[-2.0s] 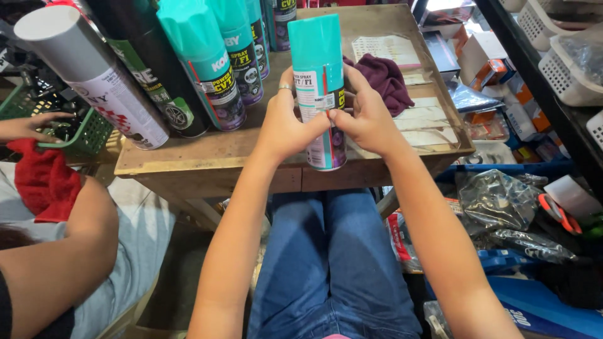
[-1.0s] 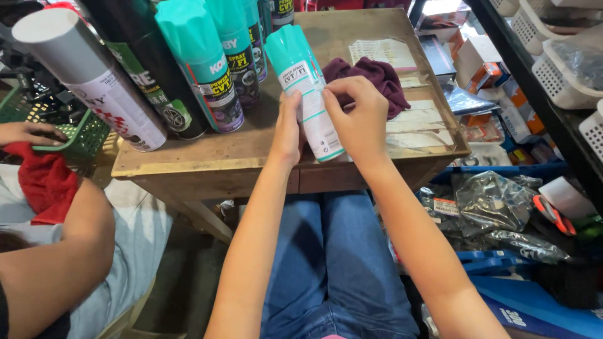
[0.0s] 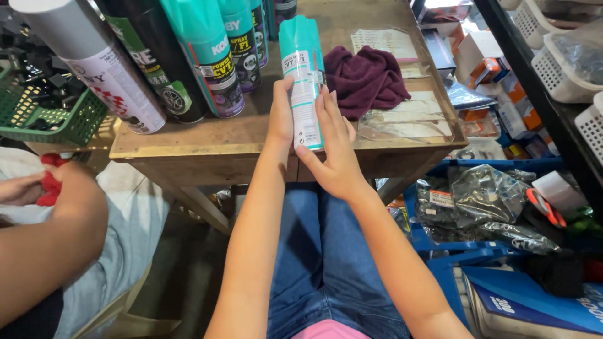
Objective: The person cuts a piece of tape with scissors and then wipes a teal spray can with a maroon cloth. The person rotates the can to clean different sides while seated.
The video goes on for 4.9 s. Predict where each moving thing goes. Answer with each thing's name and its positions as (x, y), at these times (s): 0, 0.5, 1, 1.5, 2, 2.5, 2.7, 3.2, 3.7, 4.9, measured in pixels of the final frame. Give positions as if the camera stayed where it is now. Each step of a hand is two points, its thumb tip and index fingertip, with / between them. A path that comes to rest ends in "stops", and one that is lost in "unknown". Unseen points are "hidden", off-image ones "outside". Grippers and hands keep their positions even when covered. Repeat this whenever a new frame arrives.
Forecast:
teal spray can: (305, 85) (306, 87) (320, 88) (318, 89) (313, 86) (317, 86) (319, 88) (303, 83) (301, 90) (296, 89)
maroon cloth: (366, 81) (366, 81) (366, 81) (366, 81) (366, 81) (366, 81) (366, 81) (372, 72) (387, 100) (352, 124)
left hand: (298, 70)/(307, 71) (293, 69)/(301, 73) (297, 71)/(308, 76) (293, 82)/(312, 81) (293, 84)/(310, 81) (303, 77)/(309, 74) (305, 77)/(312, 75) (288, 63)/(307, 69) (306, 70)/(304, 75) (292, 70)/(303, 71)
right hand: (296, 146)/(314, 96) (307, 156)/(316, 115) (352, 185)/(346, 145) (340, 84)/(345, 46) (318, 115)/(325, 79) (318, 129)/(327, 92) (318, 134)/(329, 97) (332, 101)/(334, 82) (349, 122)/(364, 115) (315, 154)/(310, 125)

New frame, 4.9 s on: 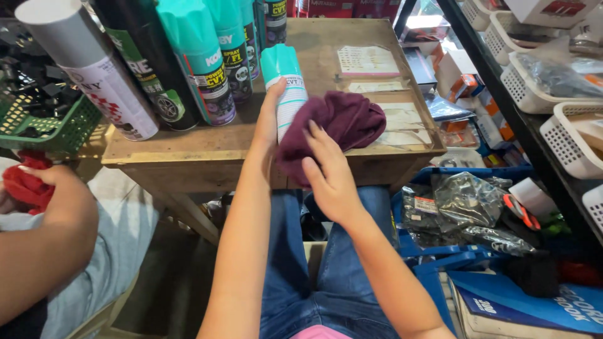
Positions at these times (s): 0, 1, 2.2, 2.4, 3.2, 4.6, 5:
teal spray can: (287, 99) (315, 114) (295, 102) (303, 102) (300, 104) (306, 103) (307, 103)
maroon cloth: (334, 127) (325, 75) (325, 102) (337, 109) (336, 123) stops
left hand: (284, 81)/(295, 82) (293, 86)/(316, 88) (287, 87)/(294, 92) (283, 89)/(288, 93) (279, 93)/(284, 89) (286, 95)/(294, 89) (288, 96)/(294, 89)
right hand: (305, 159)/(300, 132) (324, 46)/(324, 60) (303, 107)/(319, 107) (342, 130)/(336, 107) (341, 151)/(328, 118) (318, 156)/(323, 111) (325, 156)/(324, 116)

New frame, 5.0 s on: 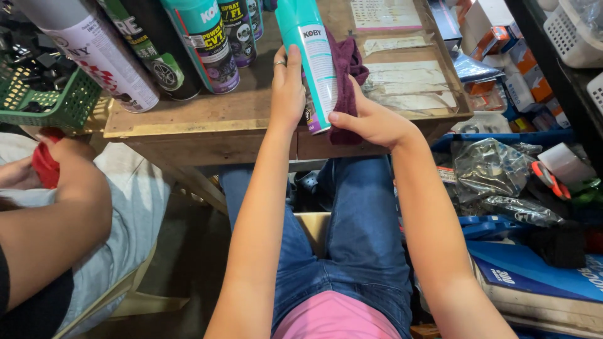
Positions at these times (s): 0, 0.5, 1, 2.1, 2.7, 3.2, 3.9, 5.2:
teal spray can: (313, 60) (310, 62) (309, 63) (304, 58) (302, 56) (291, 53) (292, 52) (299, 52)
maroon cloth: (346, 77) (346, 80) (343, 81) (339, 75) (343, 69) (340, 69) (340, 69) (342, 64)
left hand: (291, 52)/(299, 44) (282, 51)/(295, 47) (281, 52)/(296, 50) (280, 52)/(300, 55) (286, 44)/(290, 48) (309, 41)/(278, 40) (306, 41)/(276, 38) (311, 31)/(282, 32)
right hand: (334, 120)/(332, 75) (336, 120)/(333, 73) (332, 123)/(346, 74) (306, 124)/(343, 71) (291, 128)/(342, 65) (290, 126)/(336, 63) (304, 120)/(326, 62) (302, 117)/(322, 70)

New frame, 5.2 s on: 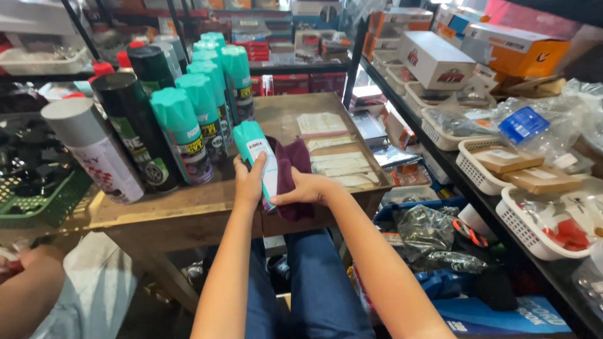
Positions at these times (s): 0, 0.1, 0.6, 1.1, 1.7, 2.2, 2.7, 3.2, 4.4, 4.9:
teal spray can: (261, 164) (258, 164) (260, 161) (277, 165) (279, 165) (279, 165) (281, 168) (282, 167) (278, 167) (275, 166)
maroon cloth: (292, 169) (292, 170) (291, 170) (301, 186) (303, 182) (300, 176) (308, 179) (313, 182) (304, 183) (295, 185)
left hand: (268, 150)/(248, 152) (268, 150)/(248, 152) (273, 151)/(248, 156) (270, 158)/(261, 139) (266, 161)/(264, 147) (266, 163)/(273, 159) (267, 162)/(269, 155) (267, 161)/(271, 154) (271, 158)/(273, 157) (269, 160)/(270, 159)
right hand: (265, 209)/(279, 175) (267, 210)/(283, 179) (257, 204)/(285, 174) (279, 200)/(287, 174) (288, 203)/(290, 173) (268, 207)/(303, 181) (301, 201)/(293, 180) (313, 197)/(304, 181) (299, 205)/(297, 183) (286, 197)/(299, 183)

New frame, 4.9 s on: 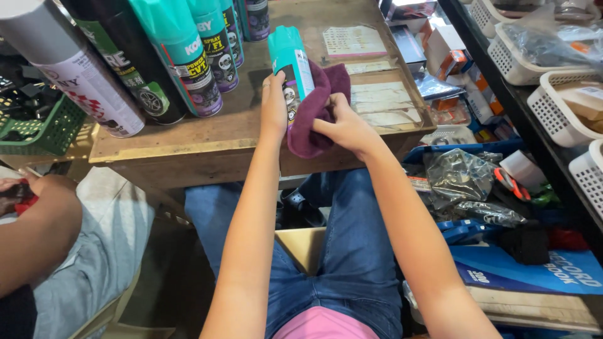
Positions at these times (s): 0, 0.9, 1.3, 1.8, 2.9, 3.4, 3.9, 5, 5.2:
maroon cloth: (318, 107) (324, 102) (330, 102) (317, 101) (327, 103) (323, 102) (312, 104) (328, 100) (326, 102)
right hand: (307, 121)/(323, 105) (329, 124)/(321, 99) (332, 127)/(319, 91) (296, 125)/(326, 97) (319, 124)/(319, 103) (315, 116)/(318, 103) (294, 122)/(325, 97) (319, 118)/(317, 106) (323, 117)/(321, 106)

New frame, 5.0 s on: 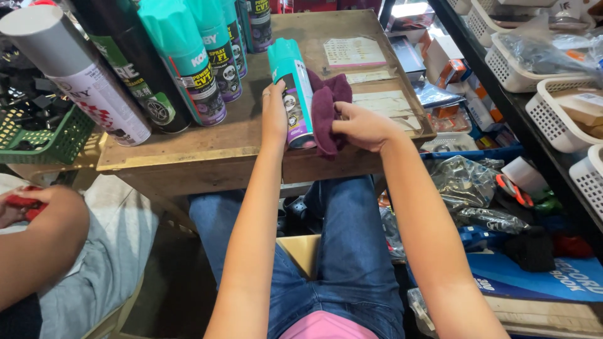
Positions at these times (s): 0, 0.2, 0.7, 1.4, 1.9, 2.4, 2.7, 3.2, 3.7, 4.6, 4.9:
maroon cloth: (329, 109) (327, 111) (321, 113) (330, 110) (329, 109) (317, 112) (323, 106) (340, 112) (330, 113) (333, 110) (322, 111)
right hand: (320, 126)/(318, 115) (324, 125)/(322, 115) (309, 126)/(327, 101) (329, 132)/(322, 112) (326, 129)/(321, 106) (303, 128)/(323, 112) (311, 120)/(317, 103) (346, 130)/(328, 119) (326, 122)/(315, 111) (339, 130)/(327, 120) (316, 125)/(312, 110)

